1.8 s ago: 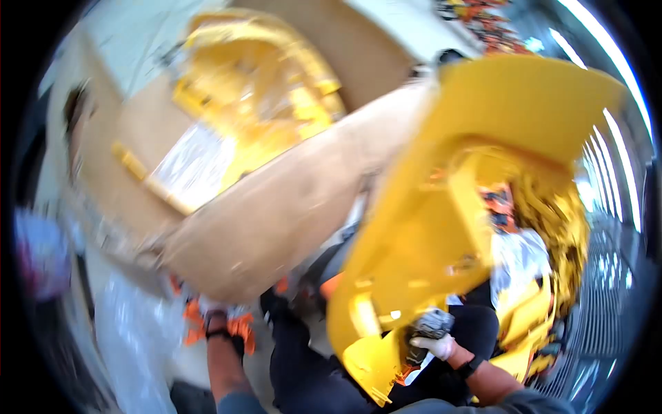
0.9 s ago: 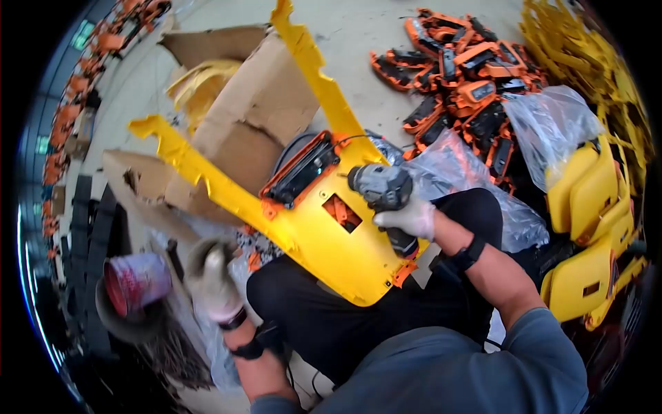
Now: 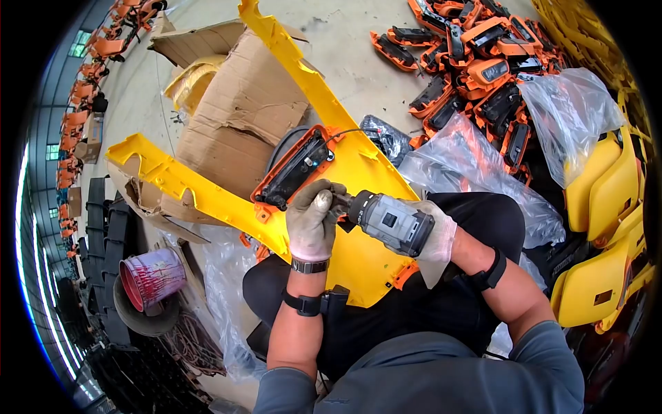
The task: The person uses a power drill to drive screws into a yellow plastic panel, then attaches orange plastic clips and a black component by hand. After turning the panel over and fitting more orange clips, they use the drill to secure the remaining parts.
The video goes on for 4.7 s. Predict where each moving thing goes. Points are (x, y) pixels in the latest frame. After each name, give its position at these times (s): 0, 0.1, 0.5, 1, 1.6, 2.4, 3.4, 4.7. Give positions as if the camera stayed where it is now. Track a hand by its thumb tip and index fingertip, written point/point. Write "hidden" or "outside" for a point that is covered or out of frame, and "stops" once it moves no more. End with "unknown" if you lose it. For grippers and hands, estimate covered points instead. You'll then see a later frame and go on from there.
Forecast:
yellow plastic panel with orange and black light: (357, 243) (357, 243) (357, 243) (357, 243) (351, 219) (352, 225) (322, 229) (320, 228)
gray cordless power drill: (393, 223) (394, 221) (391, 220) (377, 224) (355, 187) (354, 184) (356, 185) (348, 177)
left hand: (325, 197)/(326, 181) (327, 198)/(327, 181) (326, 199)/(325, 186) (332, 200)/(331, 191) (318, 174)/(328, 164) (321, 182)/(329, 174) (319, 178)/(328, 171) (320, 187)/(331, 188)
right hand: (398, 219)/(375, 212) (398, 227)/(378, 214) (398, 199)/(379, 201) (384, 244)/(383, 214) (349, 214)/(349, 193) (344, 208)/(345, 185) (348, 210)/(347, 190) (342, 206)/(344, 189)

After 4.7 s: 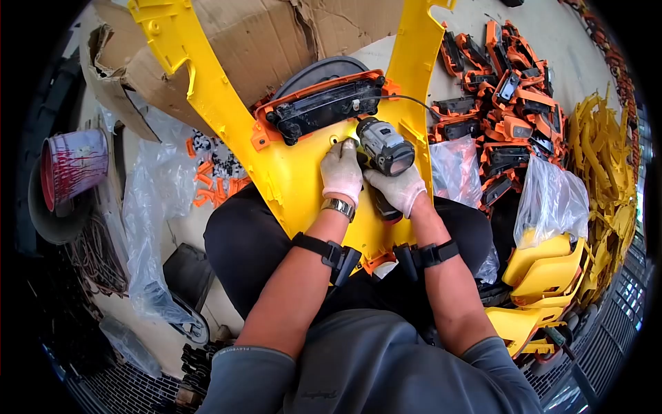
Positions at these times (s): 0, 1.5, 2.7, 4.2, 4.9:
yellow plastic panel with orange and black light: (316, 181) (423, 141) stops
gray cordless power drill: (385, 147) (399, 203) (398, 198) (407, 274) (391, 264)
small dark screw: hidden hidden hidden (366, 238) (365, 253)
left hand: (348, 139)/(351, 144) (230, 163)/(228, 164) (229, 162)/(229, 160) (352, 246)/(350, 223) (359, 262)/(357, 233)
right hand: (365, 174)/(370, 154) (375, 209)/(383, 195) (376, 206)/(375, 188) (398, 300)/(390, 275) (387, 286)/(385, 258)

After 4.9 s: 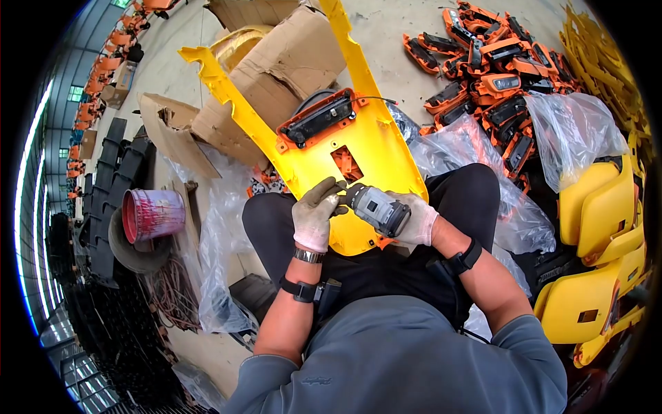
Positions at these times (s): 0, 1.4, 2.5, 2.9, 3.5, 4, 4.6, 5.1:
yellow plastic panel with orange and black light: (350, 184) (339, 163) (336, 181) (338, 182) (342, 184) (346, 184) (353, 191) (360, 198)
gray cordless power drill: (379, 209) (349, 149) (329, 154) (326, 155) (323, 155) (317, 153) (356, 161) (446, 145)
left hand: (333, 196)/(332, 180) (322, 140)/(318, 143) (251, 144)/(229, 146) (263, 133)/(261, 133) (261, 136)/(262, 134) (262, 136)/(263, 132) (282, 138)/(280, 137) (309, 170)/(305, 167)
right hand: (381, 230)/(373, 206) (339, 175)/(335, 162) (327, 169)/(332, 159) (329, 165)/(336, 151) (332, 165)/(336, 150) (329, 162)/(333, 147) (356, 183)/(365, 170) (432, 153)/(425, 150)

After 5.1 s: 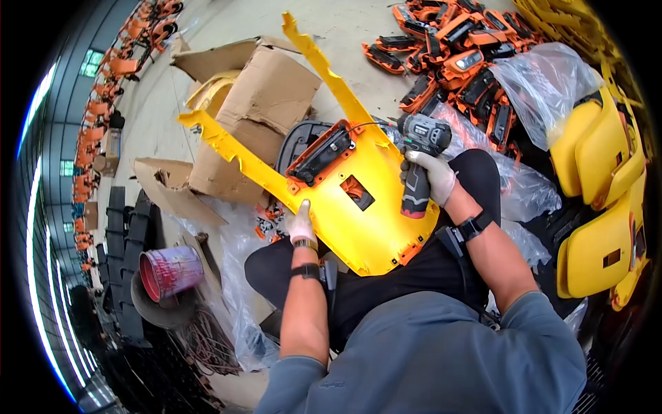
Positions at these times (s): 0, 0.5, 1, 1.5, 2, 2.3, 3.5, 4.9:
yellow plastic panel with orange and black light: (360, 212) (344, 210) (268, 194) (275, 204) (271, 191) (302, 165) (318, 167) (318, 167)
gray cordless power drill: (422, 143) (424, 138) (402, 142) (364, 166) hidden hidden hidden hidden
left hand: (306, 199)/(302, 197) (284, 203)/(286, 202) (203, 228)/(206, 220) (215, 231)/(219, 224) (213, 224)/(216, 213) (238, 196)/(241, 194) (275, 224)/(272, 221) (251, 229)/(255, 226)
right hand: (410, 154)/(404, 152) (408, 150)/(404, 147) (391, 159)/(391, 158) (379, 184)/(384, 156) (368, 173)/(359, 154) (369, 162)/(367, 151) (387, 144)/(395, 136) (400, 142)/(404, 135)

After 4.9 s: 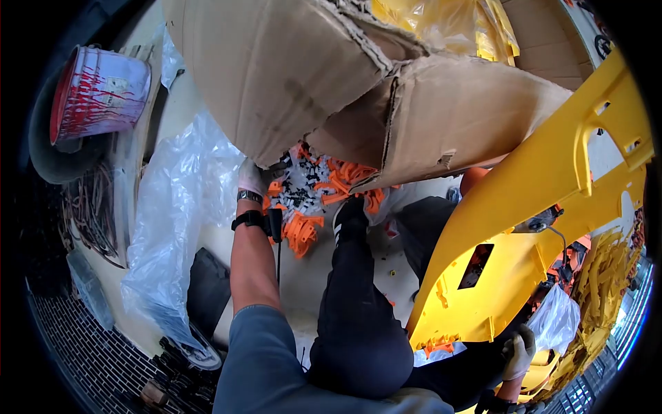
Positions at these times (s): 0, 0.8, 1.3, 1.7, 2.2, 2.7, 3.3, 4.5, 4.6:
yellow plastic panel with orange and black light: (491, 264) (491, 264) (491, 264) (491, 264) (491, 264) (466, 299) (472, 307) (468, 293) (468, 294)
small metal clip: hidden hidden hidden hidden (465, 379) (469, 376) (467, 370) (489, 334) (489, 332)
left hand: (262, 150)/(268, 147) (283, 159)/(279, 156) (265, 162)/(262, 162) (211, 333)/(213, 293) (465, 381)/(462, 378) (466, 380)/(459, 379) (466, 378)/(459, 374) (417, 297)/(407, 289) (418, 302)/(408, 294)
right hand: (518, 336)/(522, 326) (518, 333)/(521, 323) (522, 340)/(523, 330) (518, 378)/(521, 366) (471, 385)/(472, 372) (474, 380)/(472, 370) (471, 374)/(469, 364) (490, 341)/(503, 325) (489, 339)/(498, 322)

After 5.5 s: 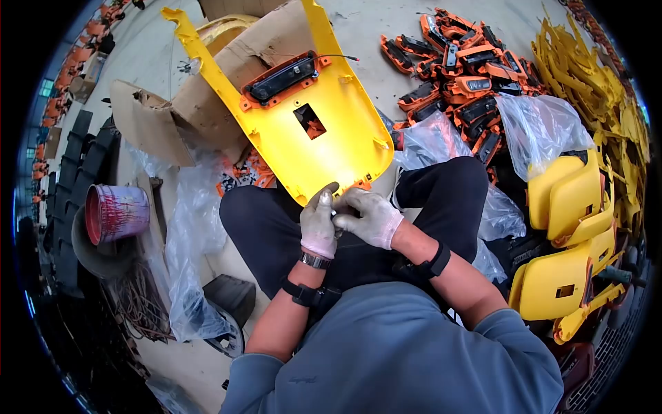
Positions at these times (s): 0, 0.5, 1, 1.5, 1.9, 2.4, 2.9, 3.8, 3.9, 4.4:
small metal clip: hidden (337, 216) (341, 207) (314, 198) (311, 199) hidden hidden hidden hidden hidden
left hand: (325, 189)/(337, 187) (328, 197)/(342, 200) (337, 211)/(342, 214) (281, 186)/(285, 189) (296, 179)/(297, 192) (297, 179)/(299, 191) (296, 181)/(297, 194) (297, 176)/(318, 178) (307, 165)/(322, 173) (267, 139)/(259, 139)
right hand: (340, 221)/(338, 208) (342, 217)/(339, 214) (346, 206)/(341, 205) (316, 196)/(318, 194) (316, 197)/(317, 193) (314, 199)/(318, 195) (312, 197)/(313, 190) (325, 198)/(321, 192) (333, 175)/(329, 168) (359, 77)/(359, 76)

